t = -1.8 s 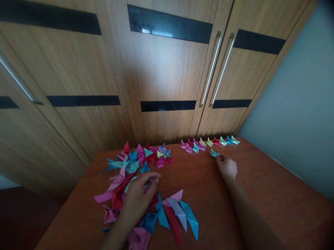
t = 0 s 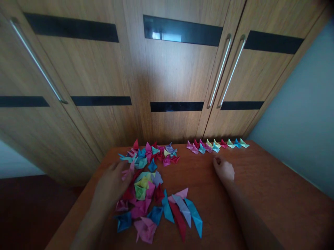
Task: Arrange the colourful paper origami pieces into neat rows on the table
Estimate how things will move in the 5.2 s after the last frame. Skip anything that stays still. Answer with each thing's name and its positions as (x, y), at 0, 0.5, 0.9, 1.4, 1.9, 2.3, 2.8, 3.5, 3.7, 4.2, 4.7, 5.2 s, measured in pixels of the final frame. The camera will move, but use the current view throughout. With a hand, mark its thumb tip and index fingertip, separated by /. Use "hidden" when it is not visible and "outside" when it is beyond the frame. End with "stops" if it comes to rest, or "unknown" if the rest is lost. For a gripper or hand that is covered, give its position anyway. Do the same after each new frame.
yellow origami boat: (142, 183) (155, 180) (160, 176) (156, 178) (164, 162) (183, 174) (181, 173) (228, 150) (225, 148) stops
left hand: (133, 169)/(132, 162) (154, 182)/(157, 176) (156, 178)/(160, 171) (150, 180)/(154, 175) (155, 163)/(156, 162) (172, 176)/(177, 175) (171, 175)/(175, 170) (151, 180)/(153, 173) (152, 180)/(154, 172) (153, 181)/(155, 172) (149, 177)/(152, 171) (150, 161)/(155, 157)
right hand: (215, 160)/(215, 159) (212, 162)/(211, 161) (212, 162)/(210, 161) (211, 162)/(210, 161) (210, 161)/(208, 160) (193, 169)/(188, 168) (187, 173)/(188, 175) (230, 153)/(230, 155) (228, 152)/(229, 153) (226, 151)/(228, 150) (227, 152)/(230, 151) (229, 157)/(231, 154)

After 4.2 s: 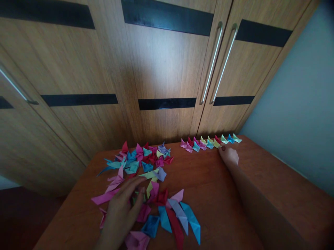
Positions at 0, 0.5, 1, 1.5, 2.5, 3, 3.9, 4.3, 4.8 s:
blue origami boat: (147, 167) (147, 167) (147, 167) (150, 168) (160, 165) (170, 183) (228, 150) (225, 145) (224, 144)
left hand: (143, 189)/(145, 178) (139, 185)/(142, 177) (141, 165)/(147, 160) (141, 170)/(146, 169) (150, 169)/(151, 165) (162, 185)/(165, 184) stops
right hand: (220, 147)/(222, 147) (221, 149)/(223, 147) (223, 153)/(225, 150) (223, 154)/(223, 151) (219, 152)/(217, 150) (177, 185)/(173, 181) (233, 153)/(234, 154) (227, 148)/(230, 148) (226, 147)/(228, 146)

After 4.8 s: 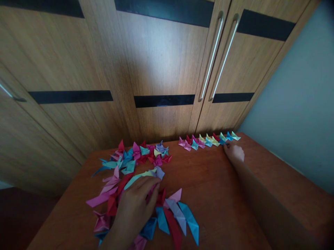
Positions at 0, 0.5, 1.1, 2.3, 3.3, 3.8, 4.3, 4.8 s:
red origami boat: (143, 160) (143, 160) (142, 162) (163, 187) (238, 150) (230, 144) stops
left hand: (156, 188)/(161, 183) (130, 173)/(131, 166) (137, 162)/(139, 156) (155, 190)/(159, 190) (153, 190)/(159, 184) (153, 191)/(159, 184) (154, 190)/(159, 184) (150, 187)/(154, 180)
right hand: (224, 145)/(226, 144) (226, 149)/(227, 150) (216, 155)/(215, 155) (173, 190)/(168, 184) (239, 153)/(242, 154) (233, 148)/(235, 149) (231, 145)/(234, 144) (232, 146)/(234, 145)

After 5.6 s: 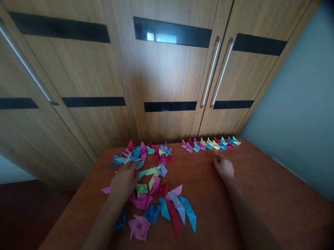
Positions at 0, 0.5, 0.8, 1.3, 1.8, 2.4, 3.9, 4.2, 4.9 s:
light teal origami boat: (139, 165) (140, 164) (145, 168) (153, 175) (150, 180) (152, 172) (187, 157) (242, 149) (238, 145)
left hand: (136, 171)/(139, 164) (136, 164)/(139, 164) (142, 164)/(143, 166) (145, 182)/(154, 170) (144, 183)/(150, 178) (146, 176)/(151, 170) (158, 179)/(161, 179) stops
right hand: (216, 159)/(216, 156) (217, 158)/(215, 156) (216, 158)/(215, 156) (216, 159)/(215, 157) (216, 159)/(215, 157) (217, 157)/(215, 156) (194, 163)/(193, 161) (245, 154)/(248, 155) (241, 149)/(243, 149)

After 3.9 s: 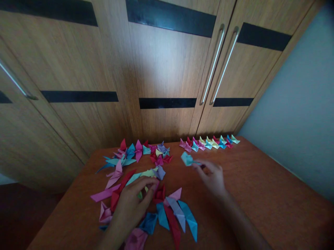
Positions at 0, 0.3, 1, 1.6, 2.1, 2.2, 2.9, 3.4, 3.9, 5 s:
light teal origami boat: (187, 159) (243, 149) (237, 144) stops
red origami boat: (160, 194) (160, 194) (160, 194) (160, 194) (160, 194) (160, 194) (160, 195) (157, 176) (167, 186) (250, 150)
left hand: (155, 186)/(159, 184) (155, 186)/(159, 186) (155, 188)/(159, 186) (155, 188)/(160, 185) (150, 185)/(155, 180) (150, 186)/(155, 180) (151, 202)/(155, 201) (149, 183)/(153, 179) (157, 191)/(162, 189) (155, 190)/(159, 179)
right hand: (195, 166)/(194, 163) (246, 154)/(248, 154) (240, 148)/(242, 148) (237, 147)/(240, 147) (241, 151)/(242, 151) (238, 153)/(239, 153) (193, 165)/(191, 165) (188, 169)/(186, 164) (172, 191)/(168, 183) (252, 154)/(255, 155)

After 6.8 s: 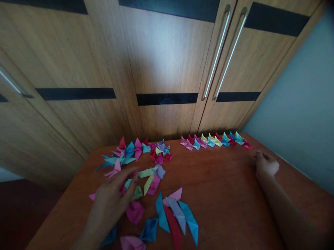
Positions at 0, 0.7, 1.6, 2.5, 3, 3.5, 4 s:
magenta origami boat: (154, 184) (155, 180) (158, 184) (168, 193) (177, 172) (244, 148) (242, 146)
left hand: (137, 178)/(137, 170) (152, 190)/(154, 196) (150, 190)/(159, 176) (157, 197)/(167, 188) (153, 193)/(158, 182) (151, 192)/(155, 180) (152, 192)/(156, 179)
right hand: (258, 151)/(258, 152) (199, 159)/(197, 159) (179, 183)/(175, 181) (173, 195)/(169, 192) (186, 175)/(183, 173) (249, 152)/(251, 152) (245, 148)/(248, 148)

